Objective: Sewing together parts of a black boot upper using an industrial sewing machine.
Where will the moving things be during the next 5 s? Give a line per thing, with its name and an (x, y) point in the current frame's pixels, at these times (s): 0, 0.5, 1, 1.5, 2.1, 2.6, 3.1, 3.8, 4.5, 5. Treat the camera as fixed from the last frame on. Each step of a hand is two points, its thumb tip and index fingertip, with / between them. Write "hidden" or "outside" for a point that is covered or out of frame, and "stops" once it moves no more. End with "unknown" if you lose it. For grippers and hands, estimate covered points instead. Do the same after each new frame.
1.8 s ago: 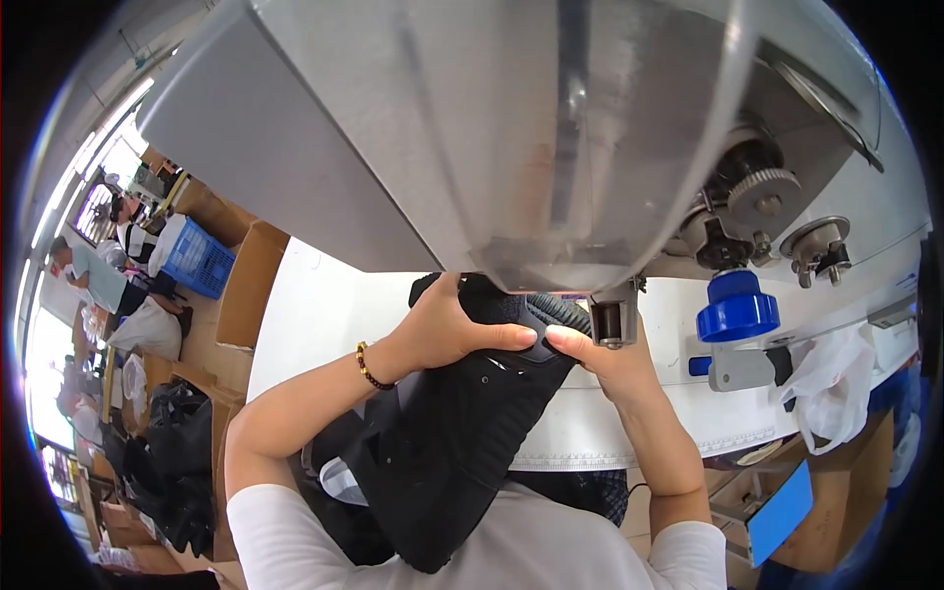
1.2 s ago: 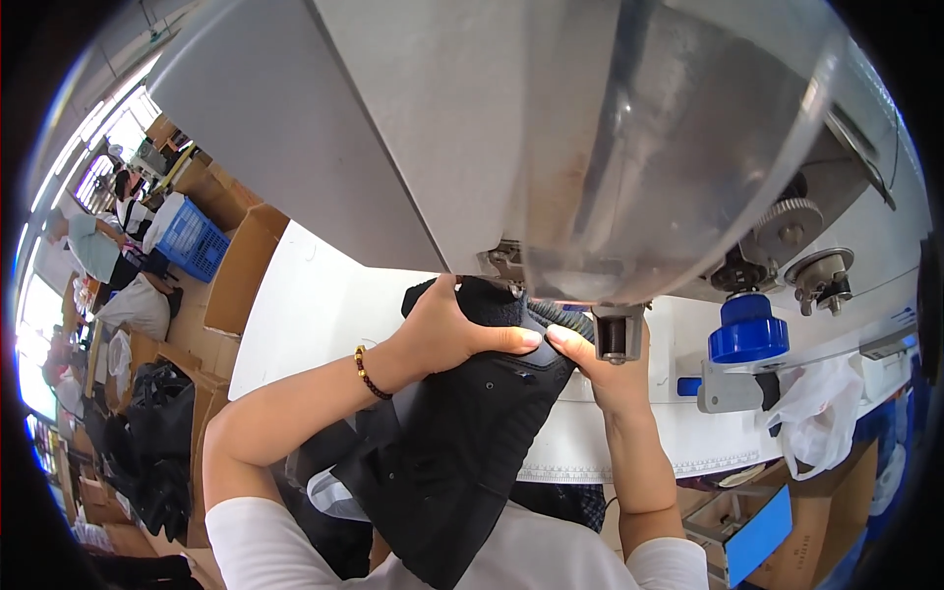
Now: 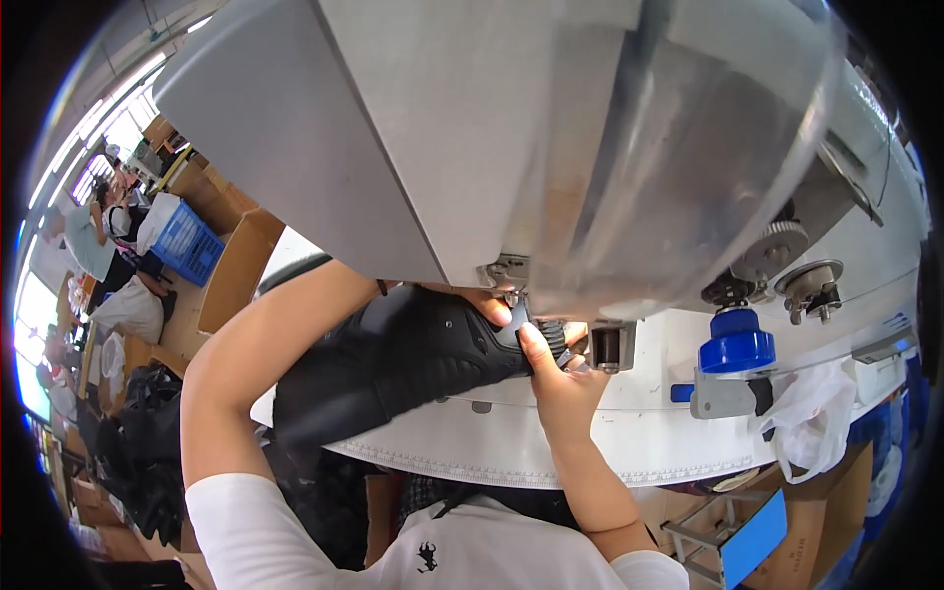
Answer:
black boot upper: (406, 354) (402, 325) (417, 325) (423, 326) (393, 340) (381, 328) (374, 328) (385, 346) (381, 313) (390, 317)
small thread snips: (572, 354) (572, 373) (576, 364) (577, 364) (566, 339) (575, 352) (573, 367) (583, 367) (571, 368) (541, 380)
left hand: (509, 330)/(496, 281) (423, 464)/(447, 375) (406, 384)/(442, 354) (409, 373)/(442, 351) (426, 370)/(477, 331) (438, 381)/(487, 347) (440, 389)/(483, 355) (465, 392)/(494, 353) (438, 364)/(487, 338) (443, 367)/(471, 339)
right hand: (533, 334)/(550, 342) (538, 360)/(525, 363) (542, 356)/(520, 351) (529, 370)/(523, 357) (526, 330)/(539, 362) (533, 344)/(542, 357) (535, 344)/(530, 353) (541, 346)/(554, 339) (524, 345)/(554, 348) (506, 364)/(529, 354)

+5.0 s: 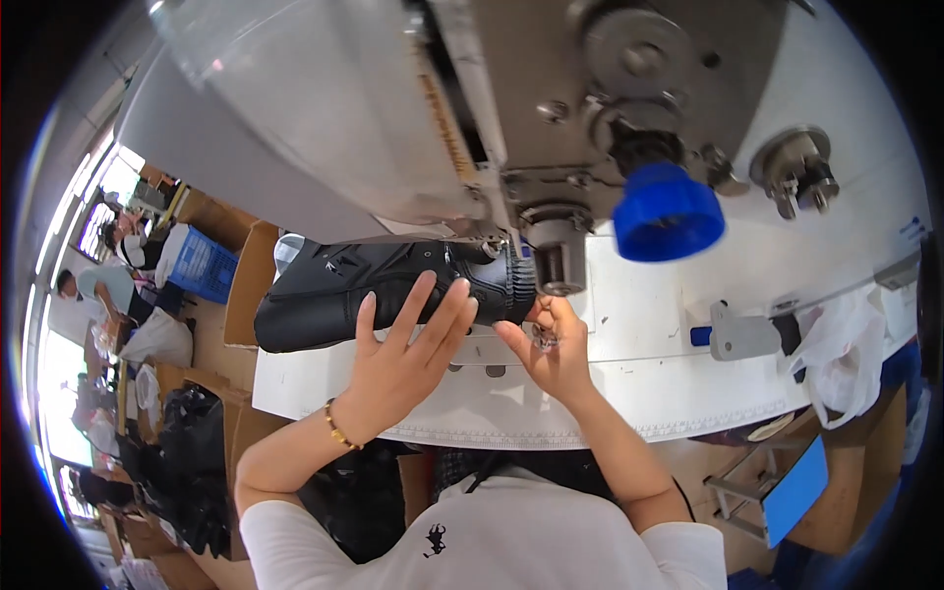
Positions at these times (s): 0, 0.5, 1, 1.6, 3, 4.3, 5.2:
small thread snips: (544, 336) (563, 334) (572, 341) (581, 322) (560, 312) (550, 320) hidden
left hand: (442, 335)/(463, 302) (463, 317)/(482, 298) (472, 321)/(488, 300) (472, 309)/(487, 287) (476, 312)/(491, 290) (474, 303)/(487, 278) (458, 309)/(479, 278)
right hand: (505, 325)/(529, 312) (522, 319)/(512, 332) (525, 329)/(516, 329) (549, 308)/(547, 306) (521, 296)/(521, 320) (513, 303)/(526, 333) (547, 295)/(558, 282)

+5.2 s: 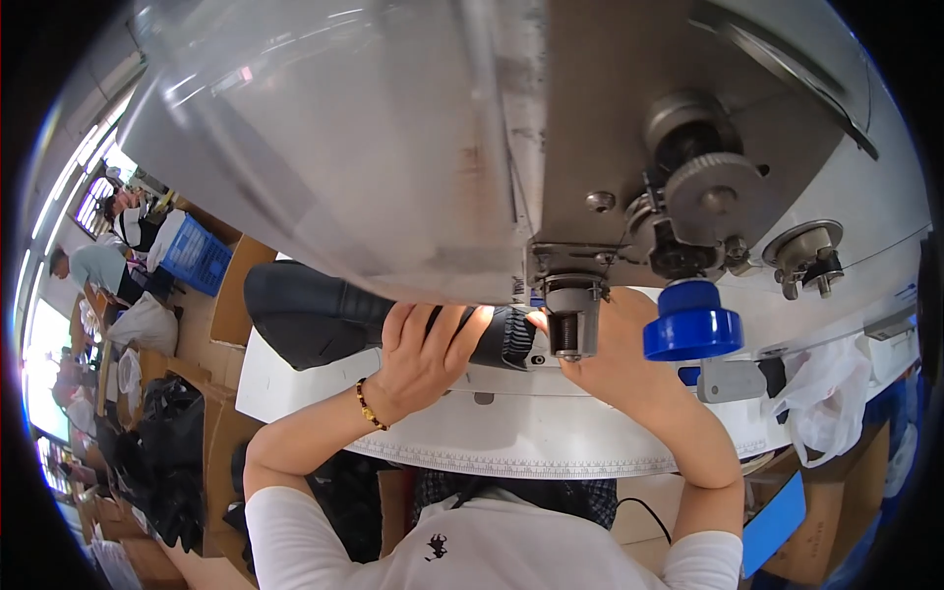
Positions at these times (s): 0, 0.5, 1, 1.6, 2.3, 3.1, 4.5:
black boot upper: (369, 319) (370, 326) (376, 315) (376, 310) (377, 312) (376, 315) (370, 339)
left hand: (457, 335)/(482, 308) (470, 346)/(486, 328) (473, 345)/(489, 325) (476, 339)/(488, 319) (472, 335)/(486, 316) (476, 340)/(491, 316) (465, 383)/(477, 309)
right hand: (548, 331)/(560, 319) (546, 320)/(568, 309) (513, 359)/(519, 361) (514, 350)/(519, 356) (560, 323)/(565, 302) (546, 302)/(567, 313) (515, 335)/(507, 354)

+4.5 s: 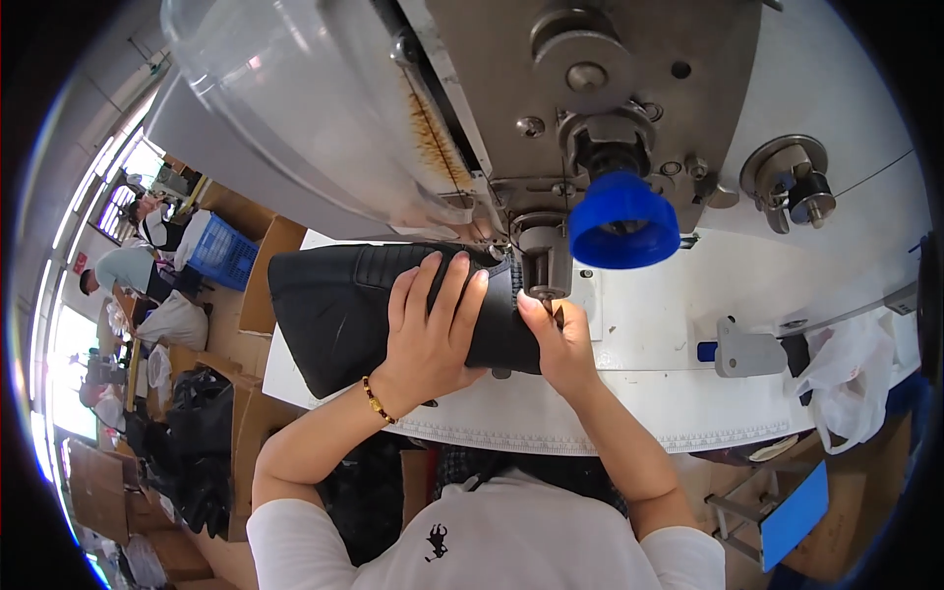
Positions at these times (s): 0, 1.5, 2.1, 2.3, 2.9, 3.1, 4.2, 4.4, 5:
black boot upper: (383, 310) (380, 301) (387, 310) (382, 314) (389, 315) (389, 312) (380, 305) (408, 296) (418, 290)
small thread snips: (555, 314) hidden hidden (585, 302) (576, 324) (575, 320) (601, 274) (605, 267) (584, 295)
left hand: (479, 355)/(484, 277) (473, 354)/(485, 272) (482, 351)/(490, 288) (478, 346)/(487, 287) (486, 347)/(493, 284) (488, 347)/(493, 280) (487, 344)/(488, 272) (505, 329)/(506, 262) (520, 334)/(518, 261)
right hand: (522, 302)/(516, 323) (547, 286)/(563, 283) (553, 285)/(576, 285) (549, 310)/(585, 294) (535, 306)/(541, 331) (535, 305)/(537, 321) (539, 283)/(540, 277) (577, 265)/(565, 268) (603, 293)/(585, 287)

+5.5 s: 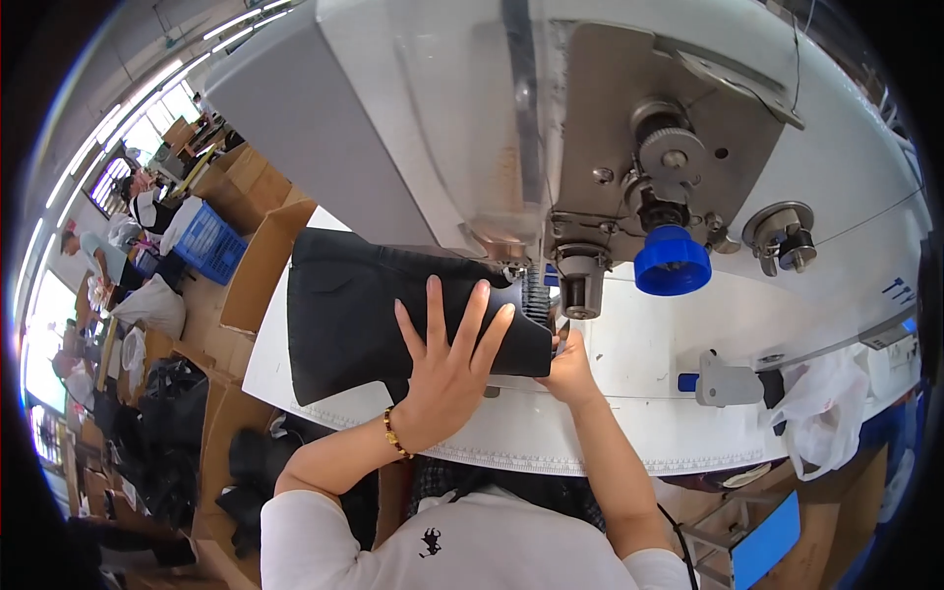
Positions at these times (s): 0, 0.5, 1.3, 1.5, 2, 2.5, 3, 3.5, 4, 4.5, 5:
black boot upper: (401, 307) (393, 315) (392, 318) (391, 314) (388, 310) (381, 297) (379, 287) (441, 300) (417, 284) (425, 285) (430, 277)
small thread snips: (559, 341) (563, 368) (577, 359) (576, 360) (572, 351) (568, 346) (557, 335) (535, 334) (533, 341) (541, 339) hidden
left hand: (471, 365)/(508, 314) (467, 387)/(524, 340) (475, 392)/(522, 341) (474, 393)/(522, 342) (462, 383)/(516, 331) (455, 366)/(512, 315) (448, 349)/(501, 305) (443, 324)/(498, 292) (464, 356)/(493, 316) (473, 351)/(503, 325) (489, 338)/(501, 322)
right hand: (522, 355)/(524, 354) (524, 375)/(523, 364) (542, 348)/(528, 354) (540, 348)/(526, 360) (535, 337)/(525, 353) (530, 326)/(533, 344) (524, 321)/(513, 345) (505, 317)/(502, 350) (495, 329)/(489, 349) (505, 336)/(501, 350) (586, 277)/(582, 261)

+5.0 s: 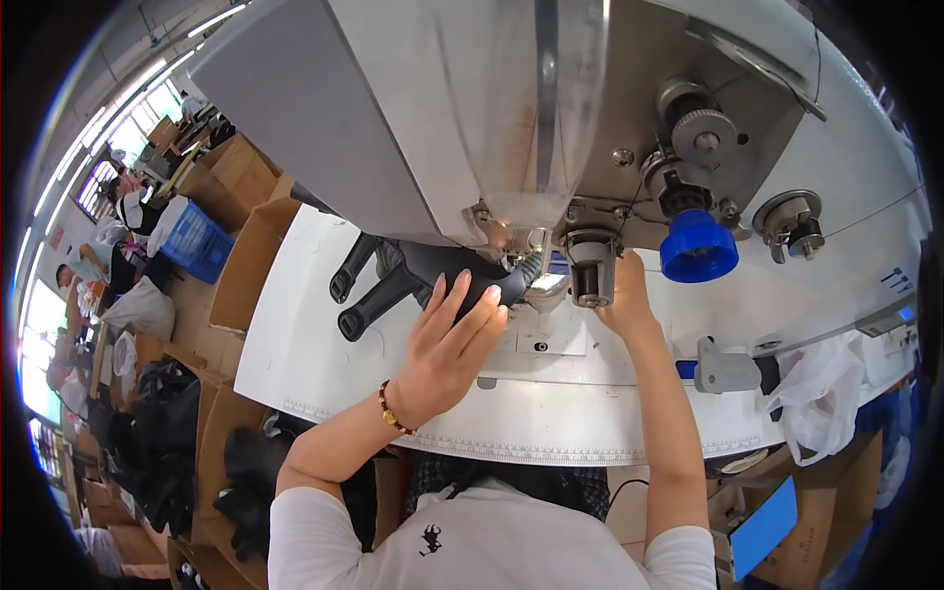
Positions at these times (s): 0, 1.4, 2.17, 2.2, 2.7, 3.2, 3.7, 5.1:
black boot upper: (425, 270) (419, 271) (390, 280) (386, 279) (393, 278) (389, 291) (385, 296) (375, 286)
small thread snips: hidden hidden hidden hidden hidden (530, 345) (531, 353) (526, 318)
left hand: (487, 331)/(500, 315) (475, 308)/(489, 290) (483, 359)/(471, 269) (470, 360)/(454, 264) (447, 358)/(483, 276) (420, 359)/(494, 315) (446, 363)/(496, 320) (430, 317)/(492, 280)
right hand: (583, 267)/(578, 252) (564, 252)/(558, 234) (593, 255)/(591, 239) (598, 264)/(596, 250) (482, 317)/(487, 311) (496, 334)/(488, 341) (490, 346)/(482, 349) (491, 300)/(480, 306)

